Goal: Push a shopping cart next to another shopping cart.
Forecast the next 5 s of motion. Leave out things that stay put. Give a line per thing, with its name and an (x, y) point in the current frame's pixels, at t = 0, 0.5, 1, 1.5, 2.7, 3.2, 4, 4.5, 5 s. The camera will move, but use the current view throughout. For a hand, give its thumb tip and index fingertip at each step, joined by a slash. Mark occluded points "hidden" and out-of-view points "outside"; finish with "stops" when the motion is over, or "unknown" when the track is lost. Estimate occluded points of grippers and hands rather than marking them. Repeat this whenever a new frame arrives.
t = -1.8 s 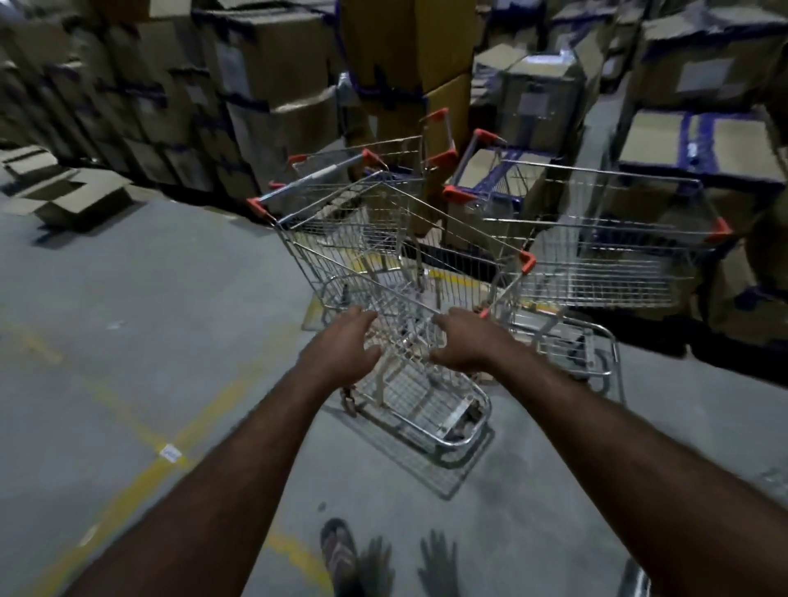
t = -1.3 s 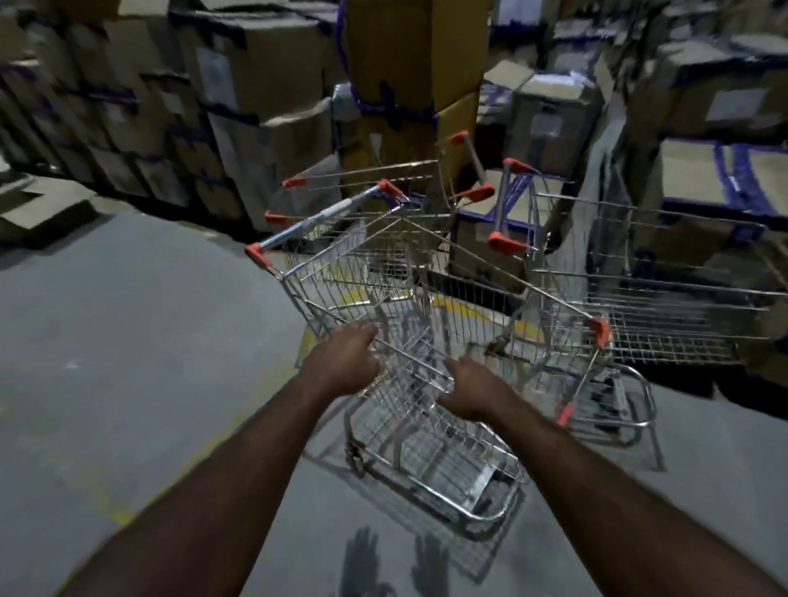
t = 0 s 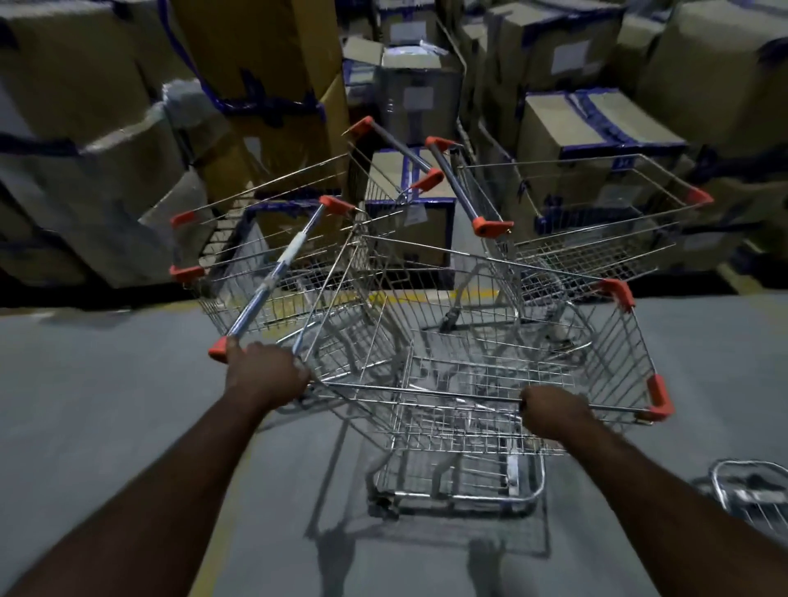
shopping cart with white-taped handle: (449, 369) (479, 371) (498, 378) (493, 370) (516, 384) (531, 413) (446, 464) (364, 470) (295, 469)
left hand: (310, 366)/(282, 377) (338, 389)/(305, 385) (376, 427)/(343, 411) (299, 405)/(305, 406) (417, 448)/(412, 429) (451, 547)/(436, 521) outside outside outside
right hand: (529, 412)/(521, 406) (399, 401)/(401, 385) (287, 354)/(318, 338) (283, 387)/(309, 390) (437, 502)/(457, 468) outside/(491, 547) outside outside outside

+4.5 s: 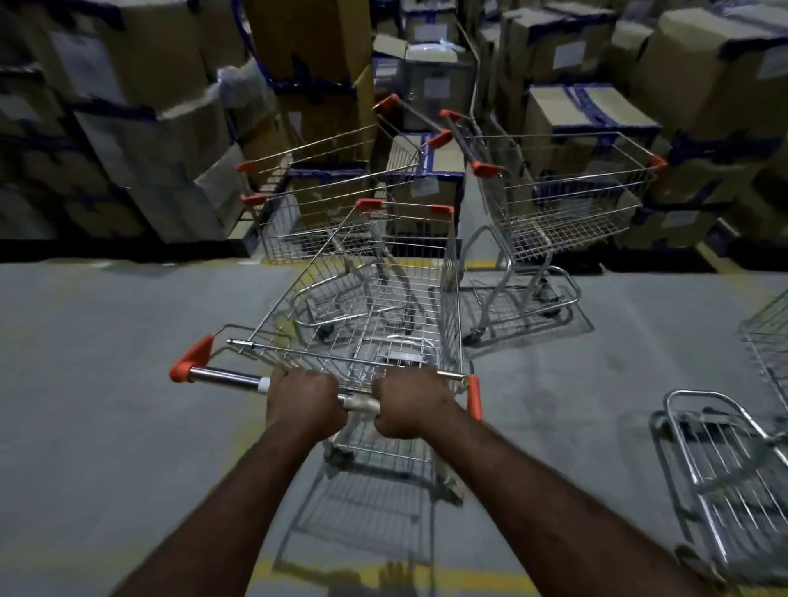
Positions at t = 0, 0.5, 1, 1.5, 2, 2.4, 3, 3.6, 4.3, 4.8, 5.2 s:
shopping cart with white-taped handle: (382, 332) (323, 328) (310, 322) (279, 325) stops
shopping cart with plain chrome handle: (548, 209) (548, 209) (548, 209) (548, 209) (548, 209) (548, 209) (542, 199) (556, 219) (573, 230) (585, 236) (583, 246)
left hand: (335, 399)/(321, 393) (317, 392)/(305, 392) (336, 393)/(318, 383) (465, 264)/(452, 226) (516, 184)/(512, 135) (504, 176)/(502, 147) (494, 180)/(496, 180) (540, 187)/(538, 177) (551, 187)/(551, 168) (588, 209)/(583, 196) (604, 231)/(596, 214)
right hand: (379, 419)/(383, 401) (362, 395)/(364, 368) (358, 390)/(356, 347) (462, 255)/(462, 219) (546, 186)/(556, 149) (549, 172)/(555, 139) (523, 158)/(525, 147) (542, 149)/(544, 153) (601, 199)/(614, 188) (668, 220)/(663, 198) (718, 238)/(709, 212)

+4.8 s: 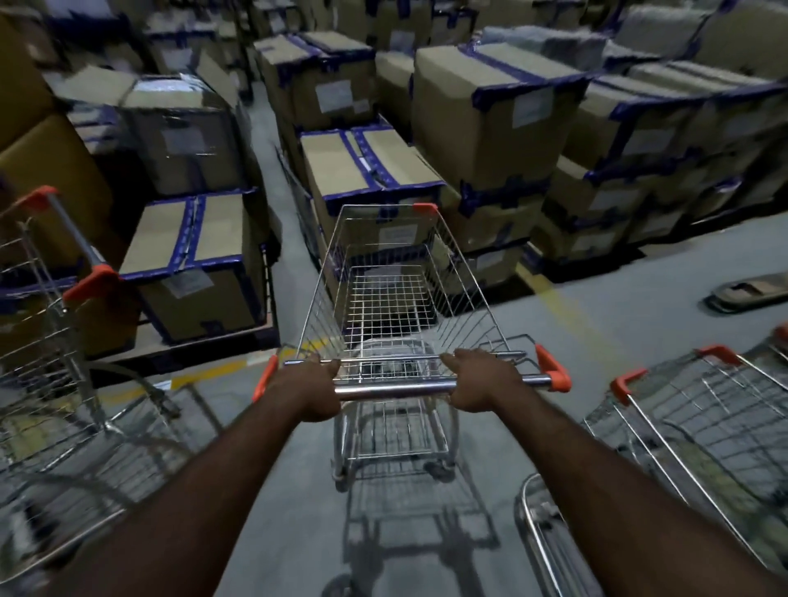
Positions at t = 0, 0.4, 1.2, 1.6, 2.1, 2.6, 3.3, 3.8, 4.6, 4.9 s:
shopping cart with plain chrome handle: (394, 332) (394, 355) (401, 427) (411, 505) (467, 566) outside outside outside outside outside
left hand: (335, 402)/(336, 358) (354, 465)/(348, 408) outside outside outside outside outside outside unknown
right hand: (450, 397)/(440, 348) (514, 434)/(496, 375) outside/(582, 522) outside outside outside outside outside outside outside

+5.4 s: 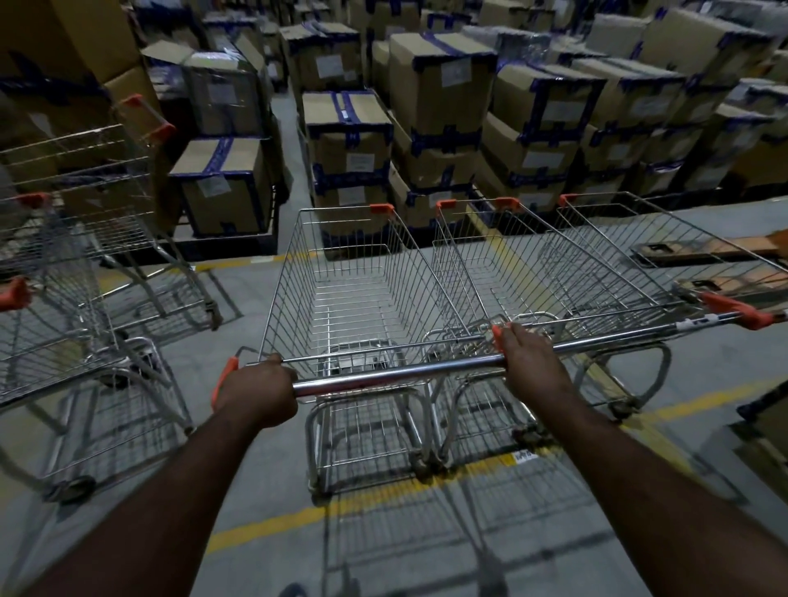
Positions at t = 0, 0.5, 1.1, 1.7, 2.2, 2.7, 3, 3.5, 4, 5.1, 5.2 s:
shopping cart with white-taped handle: (55, 332) (55, 332) (55, 332) (55, 332) (55, 332) (55, 332) (55, 332) outside outside outside outside
shopping cart with plain chrome handle: (363, 332) (366, 328) (364, 327) (361, 327) (438, 327) stops
left hand: (286, 392)/(295, 385) (288, 389)/(296, 381) (299, 392)/(308, 366) (277, 387)/(273, 360) (267, 344)/(256, 323) (72, 323)/(68, 302) outside outside outside outside outside
right hand: (517, 357)/(504, 319) (515, 360)/(505, 326) (508, 352)/(512, 335) (505, 357)/(505, 324) (280, 343)/(309, 302) (78, 324)/(114, 286) outside outside outside outside outside

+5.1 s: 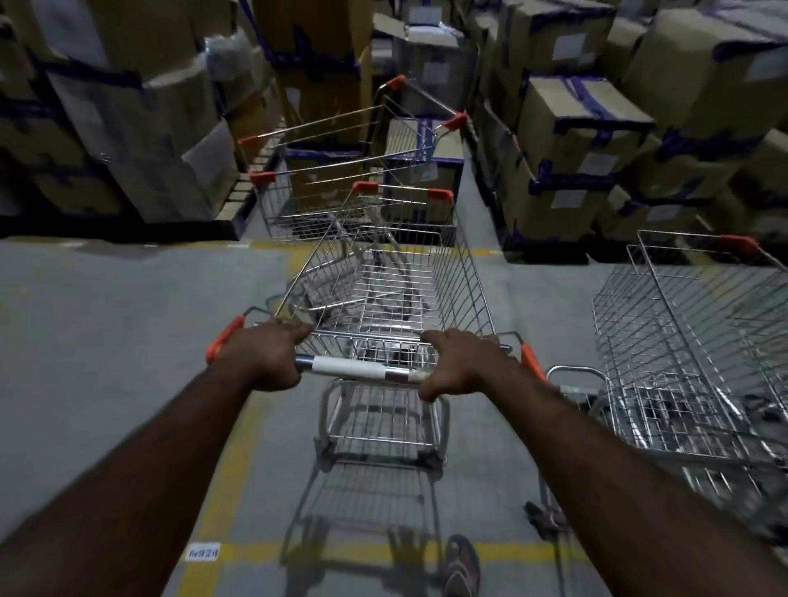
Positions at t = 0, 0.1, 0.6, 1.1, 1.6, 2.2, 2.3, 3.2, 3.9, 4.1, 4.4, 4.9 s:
shopping cart with white-taped handle: (388, 314) (400, 307) (451, 276) (469, 233) (467, 226) (481, 259) (485, 267) (478, 330) (462, 358) (461, 363) (465, 372) (473, 373)
left hand: (300, 363)/(315, 316) (313, 348)/(328, 304) (415, 284)/(420, 255) (452, 223)/(454, 210) (456, 214)/(464, 190) (456, 254)/(467, 230) (459, 263)/(469, 238) (436, 374)/(452, 336) (434, 465)/(448, 409) (443, 489)/(456, 428) (455, 509)/(467, 446) (470, 512)/(483, 446)
right hand: (421, 399)/(421, 332) (429, 386)/(432, 324) (511, 306)/(510, 263) (540, 229)/(552, 222) (556, 216)/(553, 201) (576, 274)/(568, 245) (583, 286)/(576, 256) (600, 422)/(602, 366) (638, 510)/(618, 433) (658, 532)/(634, 456) (678, 557)/(651, 480) (693, 555)/(666, 477)

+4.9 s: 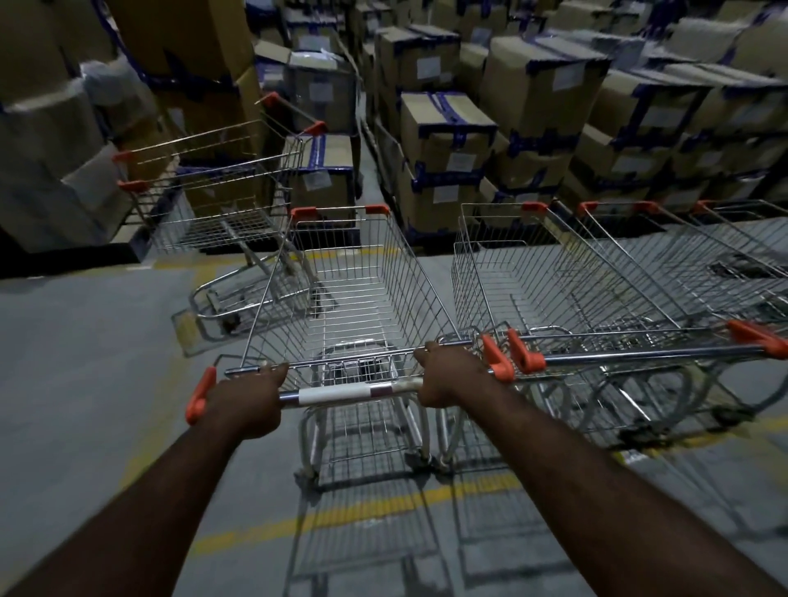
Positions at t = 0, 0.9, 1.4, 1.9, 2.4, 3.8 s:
left hand: (266, 399)/(285, 355) (277, 390)/(291, 351) (269, 398)/(290, 354) (270, 403)/(289, 357) (268, 394)/(288, 352) (250, 399)/(263, 372)
right hand: (421, 395)/(418, 353) (431, 378)/(416, 336) (429, 389)/(419, 352) (432, 395)/(418, 356) (444, 390)/(437, 338) (480, 378)/(478, 356)

